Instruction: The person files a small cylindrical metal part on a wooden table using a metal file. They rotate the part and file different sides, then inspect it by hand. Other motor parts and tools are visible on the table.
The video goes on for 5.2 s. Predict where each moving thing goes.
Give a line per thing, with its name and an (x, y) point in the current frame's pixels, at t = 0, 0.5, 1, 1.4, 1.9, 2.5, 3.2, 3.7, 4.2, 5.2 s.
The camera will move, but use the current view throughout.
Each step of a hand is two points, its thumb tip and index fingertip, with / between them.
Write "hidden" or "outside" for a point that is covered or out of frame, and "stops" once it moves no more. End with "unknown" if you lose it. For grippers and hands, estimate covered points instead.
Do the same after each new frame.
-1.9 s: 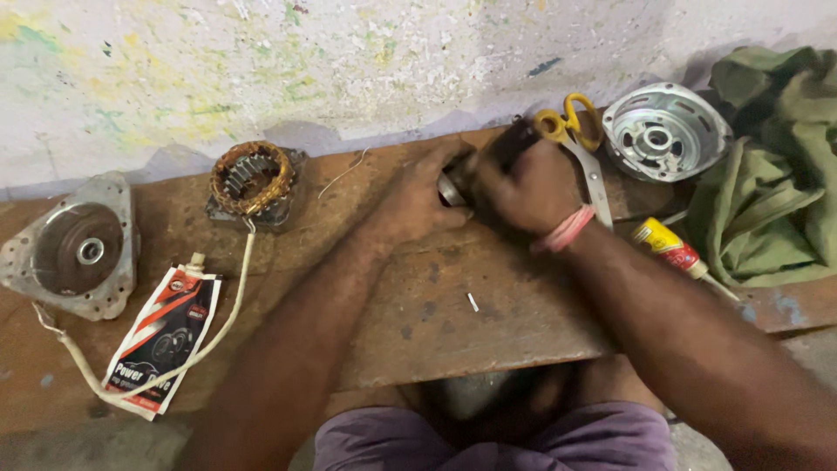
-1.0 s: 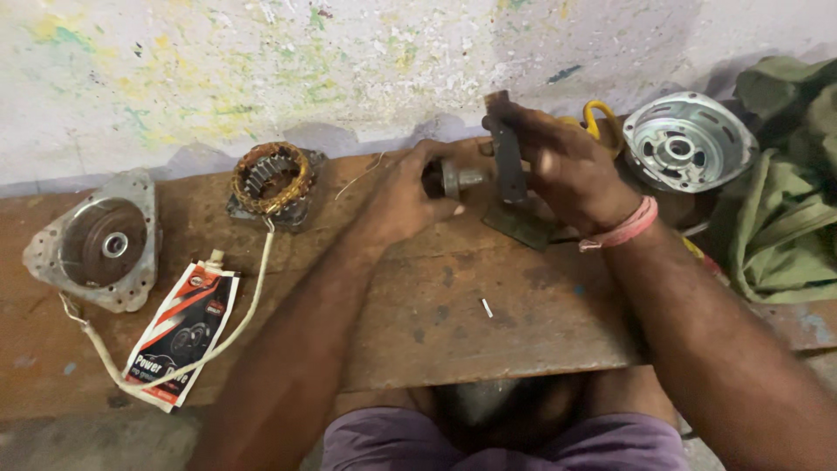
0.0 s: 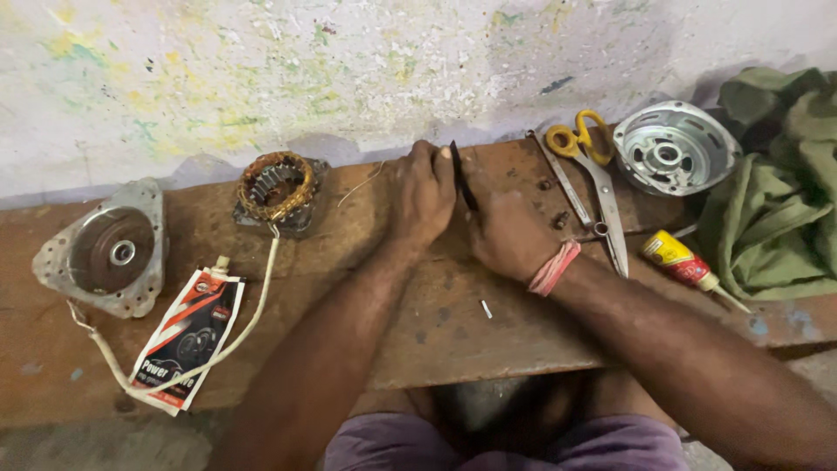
flat dark metal file: (466, 187) (460, 196) (461, 182) (460, 170) (464, 179) (457, 196) (461, 187) (456, 198) (464, 181) (499, 134)
small cylindrical metal part: (452, 171) (452, 176) (452, 170) (453, 173) (456, 176) (458, 180) (457, 179) (457, 177) (459, 179) (464, 184)
left hand: (445, 153)/(437, 160) (437, 147)/(431, 150) (439, 142)/(434, 149) (442, 156)/(432, 151) (446, 169)/(438, 167) (439, 150)/(433, 154) (444, 166)/(437, 162) (433, 141)/(429, 154) (444, 166)/(436, 166) (445, 151)/(442, 152)
right hand: (476, 218)/(470, 156) (472, 217)/(462, 153) (472, 213)/(464, 157) (466, 196)/(456, 143) (472, 200)/(458, 154) (476, 227)/(460, 160) (469, 213)/(454, 179) (474, 243)/(465, 166) (470, 207)/(454, 173) (506, 168)/(503, 133)

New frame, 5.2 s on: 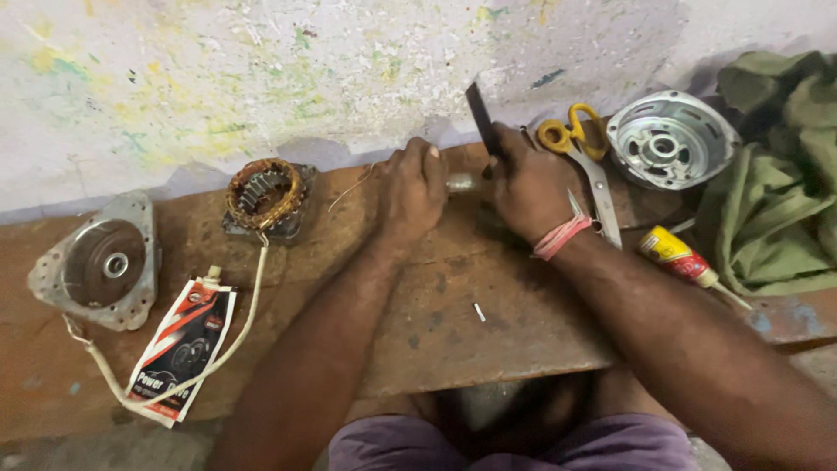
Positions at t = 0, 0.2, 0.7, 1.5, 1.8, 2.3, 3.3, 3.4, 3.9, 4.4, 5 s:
flat dark metal file: (488, 131) (482, 161) (479, 153) (458, 173) (464, 171) (460, 175) (457, 171) (457, 161) (460, 140) (506, 137) (531, 147)
small cylindrical metal part: (455, 183) (455, 180) (453, 184) (448, 180) hidden hidden hidden hidden (446, 176) (445, 202) (446, 197)
left hand: (434, 151)/(432, 152) (437, 150)/(431, 150) (450, 220)/(447, 153) (441, 158)/(429, 160) (449, 165)/(439, 162) (443, 158)/(431, 161) (434, 155)/(427, 157) (437, 158)/(430, 160) (433, 156)/(428, 154) (435, 177)/(451, 168) (445, 193)/(449, 172)
right hand: (497, 166)/(492, 130) (490, 162)/(483, 133) (491, 160)/(481, 134) (464, 197)/(460, 168) (462, 192)/(454, 157) (465, 195)/(453, 149) (458, 191)/(448, 159) (460, 179)/(450, 150) (476, 158)/(477, 121) (516, 156)/(505, 119) (498, 154)/(501, 143)

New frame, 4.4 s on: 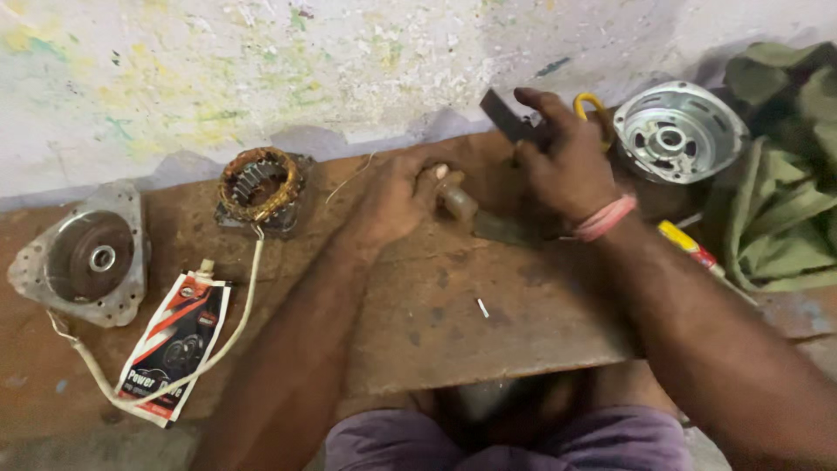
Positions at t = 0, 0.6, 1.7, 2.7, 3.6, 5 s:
flat dark metal file: (517, 130) (543, 140) (476, 210) (473, 223) (479, 218) (487, 206)
small cylindrical metal part: (452, 196) (454, 191) (455, 176) (454, 177) (451, 174) (453, 165)
left hand: (443, 171)/(459, 162) (452, 187)/(456, 166) (449, 163)/(459, 151) (452, 164)/(464, 154) (446, 165)/(455, 155) (451, 156)/(444, 151)
right hand: (527, 150)/(517, 111) (509, 148)/(512, 136) (470, 221)/(457, 187) (476, 241)/(461, 210) (477, 253)/(466, 205) (476, 211)/(462, 187)

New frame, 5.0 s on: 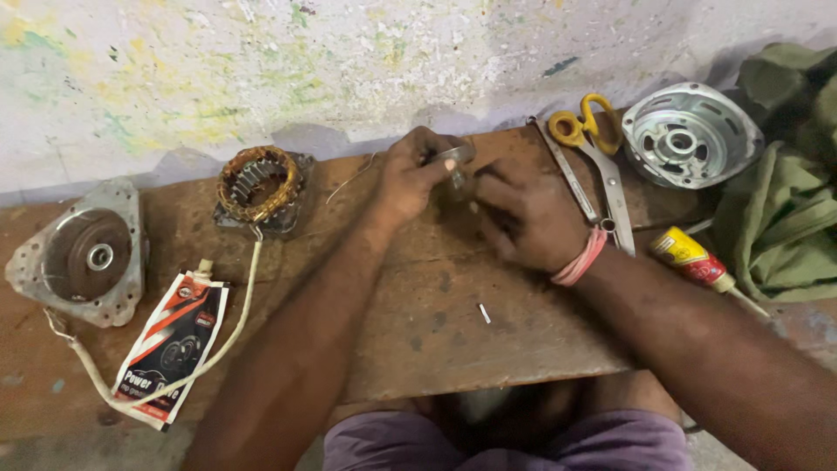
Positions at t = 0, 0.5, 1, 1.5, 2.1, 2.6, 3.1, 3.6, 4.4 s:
flat dark metal file: (490, 209) (481, 233) (486, 204) (550, 146) (522, 127) (474, 164) (467, 163) (463, 148) (471, 166)
small cylindrical metal part: (456, 167) (455, 176) (450, 176) (428, 184) (447, 174) (454, 166) hidden hidden hidden
left hand: (455, 158)/(448, 153) (449, 163)/(449, 164) (445, 156)/(444, 153) (414, 211)/(439, 152) (463, 206)/(435, 148) (454, 151)/(436, 146) (448, 140)/(436, 147) stops
right hand: (479, 214)/(465, 190) (474, 250)/(459, 204) (488, 210)/(472, 187) (518, 149)/(508, 132) (520, 164)/(527, 94) (476, 178)/(470, 146) (475, 187)/(467, 142) (471, 183)/(467, 138) (477, 185)/(467, 149)

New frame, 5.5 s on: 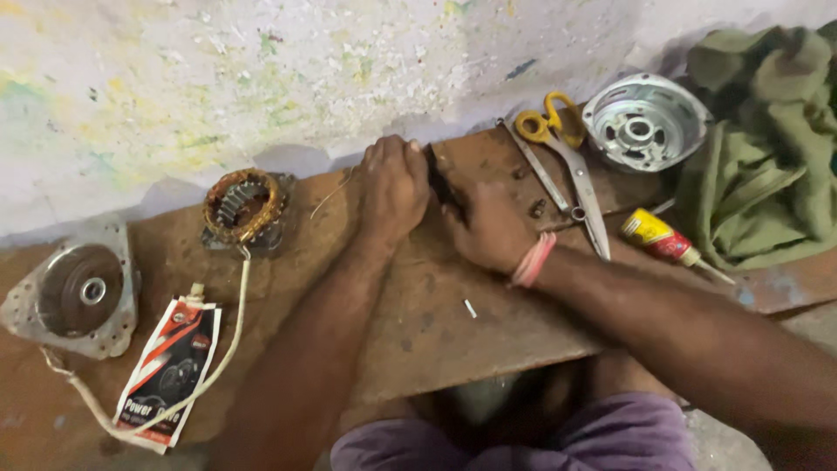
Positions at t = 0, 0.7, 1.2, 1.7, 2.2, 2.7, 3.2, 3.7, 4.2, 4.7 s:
flat dark metal file: (442, 184) (442, 176) (459, 140) (449, 171) (436, 188) (434, 158) (439, 174) (435, 164) stops
small cylindrical metal part: hidden hidden (423, 180) (429, 170) (418, 163) hidden hidden hidden hidden hidden
left hand: (415, 146)/(407, 151) (419, 150)/(412, 154) (442, 190)/(429, 171) (425, 167)/(422, 148) (405, 135)/(401, 148) (408, 139)/(403, 147) (419, 156)/(412, 154) (416, 144)/(407, 160) (422, 157)/(417, 162) (412, 145)/(406, 158)
right hand: (447, 191)/(436, 153) (448, 195)/(438, 161) (476, 168)/(467, 119) (464, 195)/(451, 157) (441, 205)/(435, 164) (440, 190)/(427, 154) (442, 197)/(433, 166) (440, 189)/(433, 155) (448, 195)/(440, 163) (438, 196)/(426, 148)

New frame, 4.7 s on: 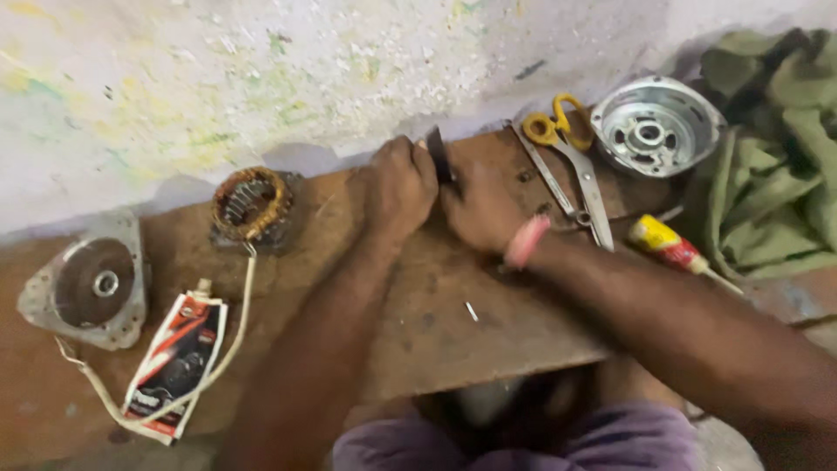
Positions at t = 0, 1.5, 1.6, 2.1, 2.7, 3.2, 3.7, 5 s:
flat dark metal file: (443, 166) (464, 127) (467, 124) (477, 123) (452, 158) (445, 181) (448, 175) (444, 154)
small cylindrical metal part: hidden (433, 191) (435, 184) (423, 171) (424, 175) (434, 173) hidden hidden
left hand: (418, 146)/(412, 159) (445, 224)/(435, 155) (442, 219)/(439, 160) (430, 205)/(424, 148) (439, 205)/(425, 147) (424, 145)/(416, 154) (424, 148)/(412, 154) (443, 170)/(427, 154)
right hand: (443, 198)/(432, 149) (485, 158)/(479, 107) (485, 155)/(476, 105) (491, 150)/(485, 108) (470, 176)/(459, 134) (457, 203)/(445, 167) (453, 198)/(445, 161) (455, 174)/(451, 145)

